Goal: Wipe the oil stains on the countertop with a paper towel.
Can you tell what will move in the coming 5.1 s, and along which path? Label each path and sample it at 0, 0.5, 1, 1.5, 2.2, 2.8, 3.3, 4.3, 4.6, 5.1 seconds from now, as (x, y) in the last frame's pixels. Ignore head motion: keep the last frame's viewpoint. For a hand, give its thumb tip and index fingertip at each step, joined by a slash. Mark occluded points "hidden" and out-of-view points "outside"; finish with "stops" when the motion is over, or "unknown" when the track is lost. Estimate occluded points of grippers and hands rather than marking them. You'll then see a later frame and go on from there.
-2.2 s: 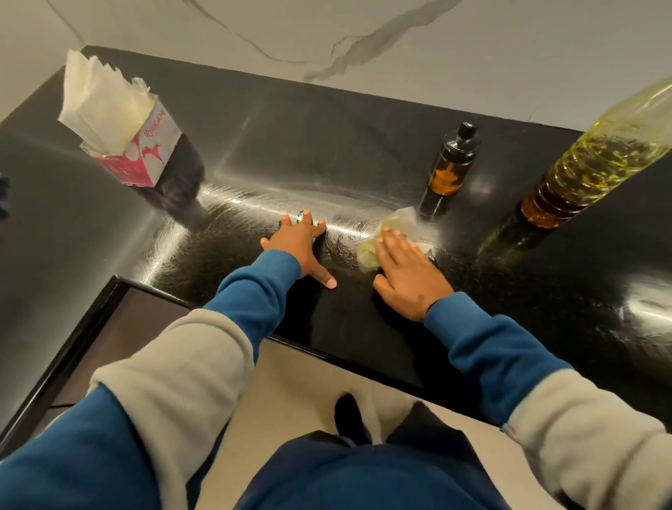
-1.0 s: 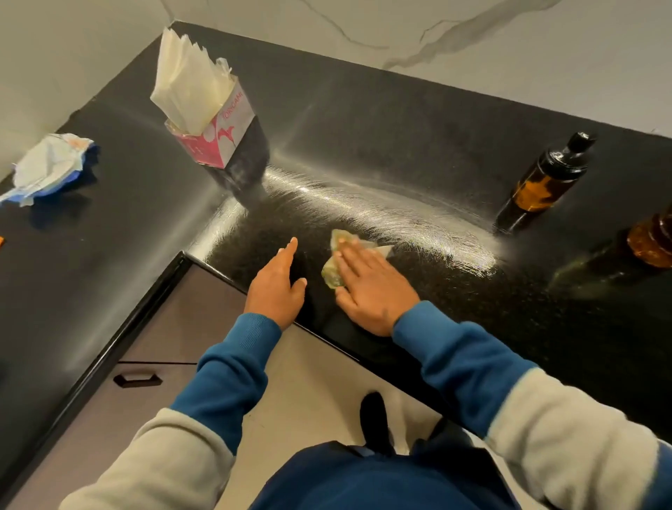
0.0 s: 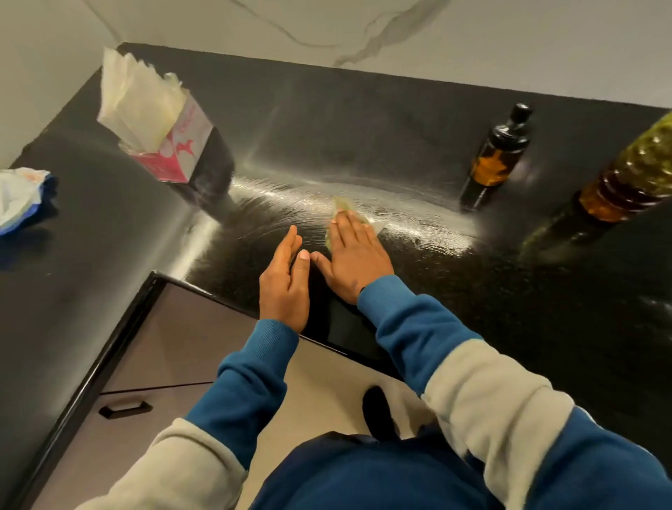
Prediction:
oil-stained paper towel: (352, 220) (522, 249) (557, 242) (341, 168) (225, 246) (399, 164) (317, 275) (352, 297) (453, 225) (382, 290)
left hand: (302, 255)/(292, 227) (413, 275)/(411, 238) (404, 273)/(399, 237) (248, 274)/(226, 247) (206, 252)/(187, 236) (262, 260)/(243, 237) (309, 248)/(285, 218) (346, 258)/(340, 232) (371, 268)/(365, 239) (372, 263)/(367, 230)
right hand: (315, 251)/(335, 218) (466, 266)/(502, 241) (488, 245)/(540, 234) (294, 197)/(328, 171) (220, 293)/(215, 264) (358, 192)/(385, 169) (279, 331)/(272, 292) (309, 359)/(322, 299) (409, 267)/(435, 226) (330, 342)/(348, 285)

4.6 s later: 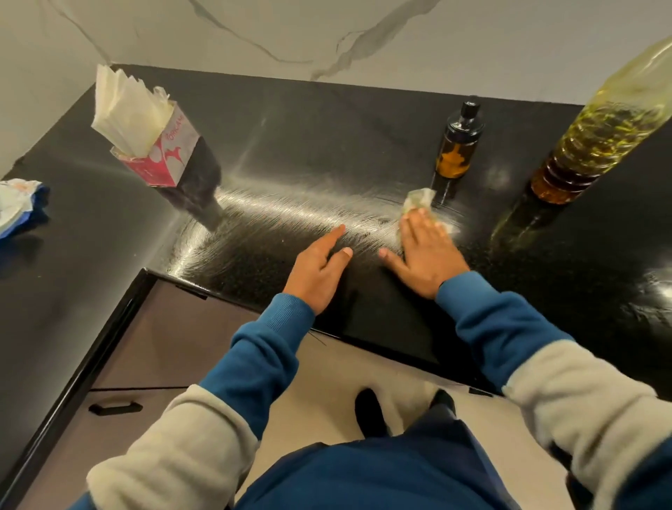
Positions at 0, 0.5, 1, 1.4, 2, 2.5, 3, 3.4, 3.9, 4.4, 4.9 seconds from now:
oil-stained paper towel: (420, 210) (358, 271) (504, 232) (394, 309) (615, 347) (461, 322) (493, 244) (497, 278) (406, 216) (445, 257) (297, 227)
left hand: (347, 249)/(341, 225) (347, 244)/(342, 216) (347, 276)/(353, 236) (397, 267)/(396, 244) (423, 300)/(435, 278) (390, 288)/(396, 273) (368, 276)/(379, 253) (335, 273)/(348, 240) (347, 254)/(361, 231) (332, 252)/(341, 230) (287, 225)/(287, 202)
right hand: (382, 249)/(406, 215) (311, 320)/(328, 269) (442, 257)/(476, 238) (343, 361)/(357, 307) (544, 370)/(585, 337) (405, 368)/(435, 321) (440, 274)/(474, 240) (433, 322)/(469, 285) (362, 246)/(395, 218) (383, 288)/(424, 263) (267, 269)/(264, 231)

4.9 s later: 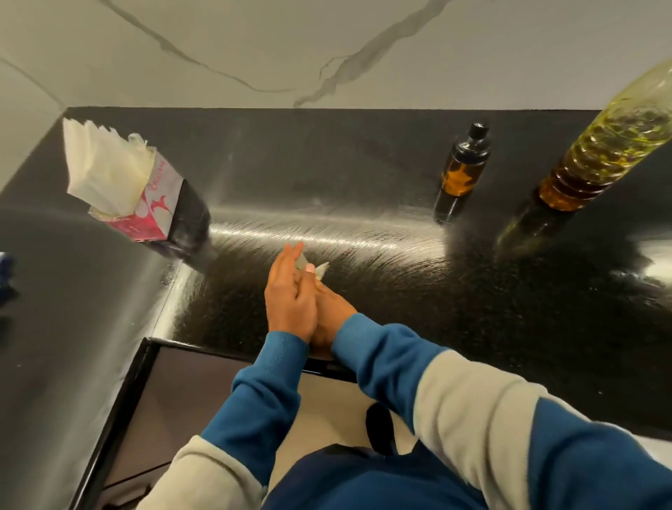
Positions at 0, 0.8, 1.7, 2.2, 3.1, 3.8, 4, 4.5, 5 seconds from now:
oil-stained paper towel: (313, 268) (176, 296) (272, 195) (397, 199) outside outside outside (565, 308) (581, 327)
left hand: (306, 271)/(302, 246) (163, 326)/(148, 315) (230, 258)/(220, 251) (345, 230)/(335, 216) (608, 298)/(591, 254) outside outside/(671, 290) (589, 297)/(565, 266) (615, 309)/(590, 277)
right hand: (288, 319)/(278, 278) (175, 344)/(163, 313) (240, 228)/(259, 200) (358, 224)/(382, 197) (620, 269)/(650, 247) outside outside (507, 354)/(514, 300) (527, 370)/(531, 315)

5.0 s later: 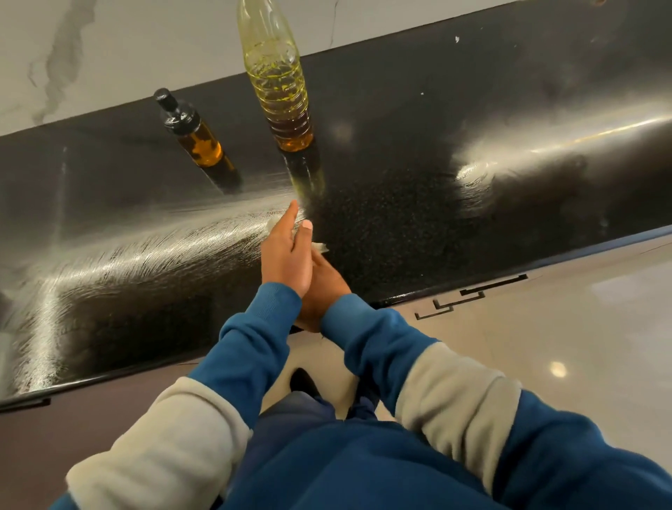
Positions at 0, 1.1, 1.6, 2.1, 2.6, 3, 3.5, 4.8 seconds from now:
oil-stained paper towel: (313, 245) (456, 238) (319, 264) (183, 289) (57, 316) outside outside (225, 206)
left hand: (306, 223)/(293, 202) (337, 271)/(345, 228) (243, 301)/(250, 256) (135, 330)/(134, 285) (28, 377)/(14, 336) outside outside (84, 292)/(73, 258)
right hand: (277, 297)/(274, 250) (401, 270)/(436, 237) (265, 312)/(306, 266) (133, 350)/(181, 288) (36, 382)/(47, 324) outside outside (171, 237)/(221, 208)

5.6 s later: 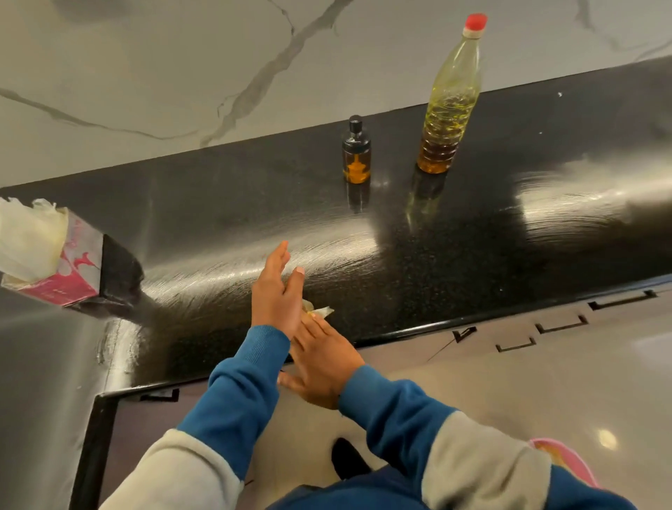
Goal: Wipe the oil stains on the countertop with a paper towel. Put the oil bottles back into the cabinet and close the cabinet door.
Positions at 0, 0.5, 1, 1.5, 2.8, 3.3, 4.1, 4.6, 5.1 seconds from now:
oil-stained paper towel: (316, 311) (482, 262) (503, 178) (367, 240) (630, 249) (660, 275) outside outside hidden
left hand: (299, 268)/(286, 240) (405, 260)/(394, 231) (413, 241)/(397, 215) (378, 255)/(359, 228) (619, 253)/(630, 248) (652, 276)/(650, 269) outside outside (670, 385)/outside
right hand: (276, 371)/(283, 319) (448, 297)/(466, 263) (464, 203)/(486, 186) (364, 287)/(352, 255) (627, 242)/(623, 233) outside outside outside outside

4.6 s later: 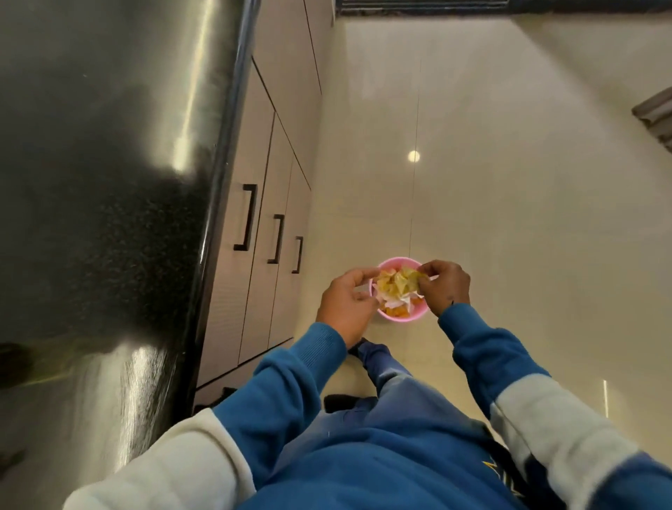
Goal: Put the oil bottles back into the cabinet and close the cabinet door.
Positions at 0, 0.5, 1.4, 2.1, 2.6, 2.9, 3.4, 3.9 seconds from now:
left hand: (376, 296)/(381, 268) (293, 300)/(287, 283) outside outside outside unknown
right hand: (423, 282)/(418, 273) (370, 259)/(367, 264) outside outside outside unknown

